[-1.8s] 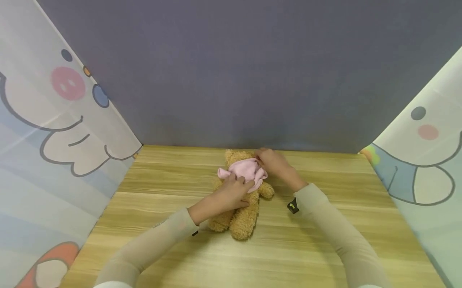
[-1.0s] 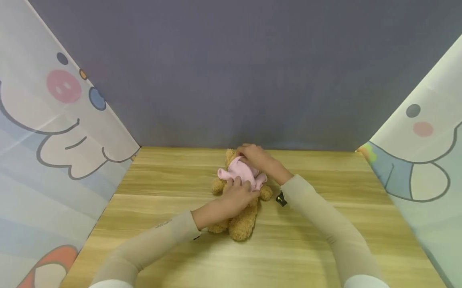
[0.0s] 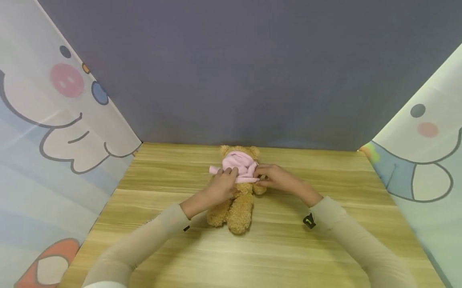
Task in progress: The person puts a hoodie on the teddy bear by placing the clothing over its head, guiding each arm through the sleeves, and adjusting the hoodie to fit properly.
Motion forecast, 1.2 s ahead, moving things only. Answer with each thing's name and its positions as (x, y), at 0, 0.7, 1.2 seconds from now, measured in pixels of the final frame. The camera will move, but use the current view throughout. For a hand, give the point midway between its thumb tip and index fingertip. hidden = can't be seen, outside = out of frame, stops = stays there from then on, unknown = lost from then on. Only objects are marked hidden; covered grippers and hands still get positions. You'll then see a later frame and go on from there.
tan teddy bear: (239, 188) (237, 181) (250, 181)
small pink hoodie: (238, 166) (239, 159) (231, 159)
left hand: (236, 187) (231, 175) (236, 179)
right hand: (256, 185) (251, 172) (232, 169)

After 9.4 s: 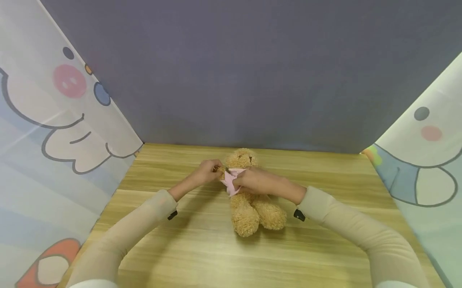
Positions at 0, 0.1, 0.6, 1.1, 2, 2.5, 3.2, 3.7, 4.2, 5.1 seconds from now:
tan teddy bear: (249, 194) (249, 196) (247, 194) (247, 196) (247, 188) (246, 188) (244, 189) (242, 188) (233, 191) (228, 193)
small pink hoodie: (233, 181) (234, 183) (234, 182) (233, 183) (242, 179) (242, 179) (240, 180) (241, 179) (222, 187) (218, 190)
left hand: (222, 174) (220, 175) (220, 177) (220, 178) (217, 178) (216, 178) (212, 184) (237, 176) (243, 171) (237, 170)
right hand: (238, 195) (238, 198) (236, 195) (238, 197) (261, 190) (261, 181) (261, 187) (256, 180) (249, 176) (243, 175)

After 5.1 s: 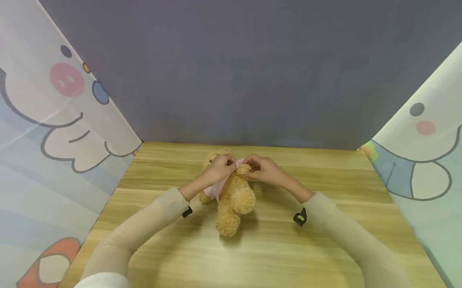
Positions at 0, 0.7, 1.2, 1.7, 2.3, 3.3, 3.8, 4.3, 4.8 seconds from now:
tan teddy bear: (228, 190) (230, 188) (230, 190) (233, 190) (238, 192) (239, 190) (236, 189) stops
small pink hoodie: (218, 187) (219, 187) (219, 190) (222, 192) (243, 174) (248, 172) (241, 173) (237, 173) (237, 173)
left hand: (237, 167) (242, 171) (243, 176) (245, 179) (243, 183) (252, 180) (248, 185) (245, 182) (245, 184)
right hand: (242, 171) (241, 169) (242, 170) (243, 168) (246, 167) (262, 170) (261, 172) (259, 174) (256, 174)

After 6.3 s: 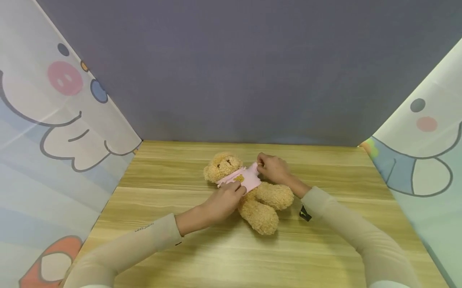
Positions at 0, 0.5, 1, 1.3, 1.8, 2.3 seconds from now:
tan teddy bear: (246, 190) (245, 185) (241, 184) (240, 179) (242, 178) (240, 173)
small pink hoodie: (242, 179) (244, 174) (238, 173) (233, 170) (238, 169) (238, 166)
left hand: (239, 197) (235, 188) (235, 184) (237, 185) (231, 184) (221, 187)
right hand: (261, 168) (259, 170) (241, 180) (240, 177) (243, 174) (263, 180)

